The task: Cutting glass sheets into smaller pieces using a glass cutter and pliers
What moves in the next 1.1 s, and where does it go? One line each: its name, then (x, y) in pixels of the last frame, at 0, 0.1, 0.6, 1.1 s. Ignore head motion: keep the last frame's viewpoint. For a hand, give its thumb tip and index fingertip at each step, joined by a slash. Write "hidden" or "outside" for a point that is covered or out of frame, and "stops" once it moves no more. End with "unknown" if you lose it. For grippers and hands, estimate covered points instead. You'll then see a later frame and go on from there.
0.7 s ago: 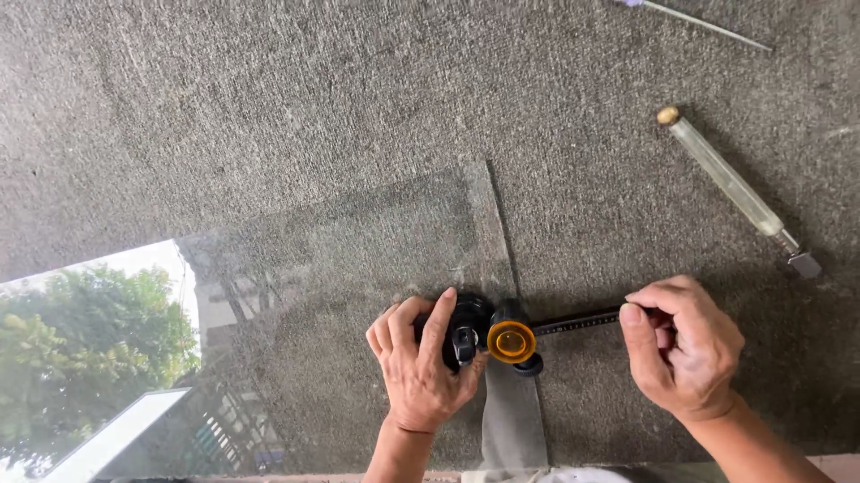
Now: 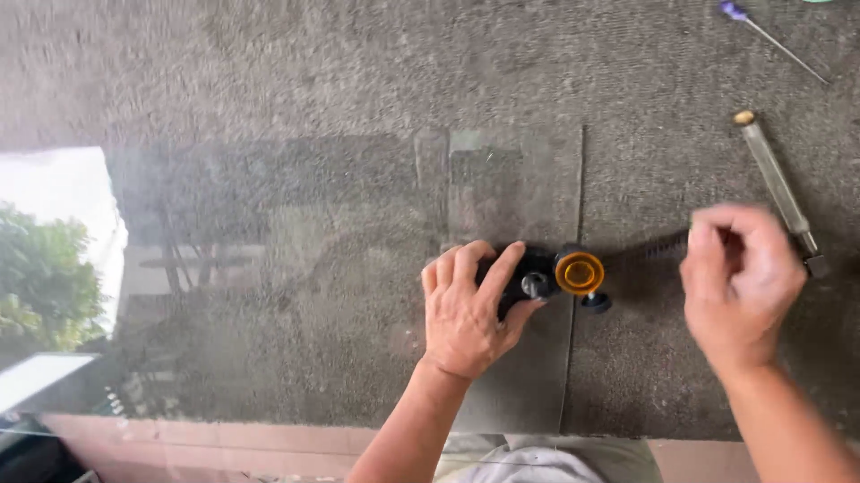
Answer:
black circular glass cutter with orange knob: (575, 272) (566, 261) (546, 246) (584, 263)
right hand: (697, 220)/(691, 223) (671, 173)/(665, 174) (571, 114)/(563, 112) (687, 208)/(681, 212)

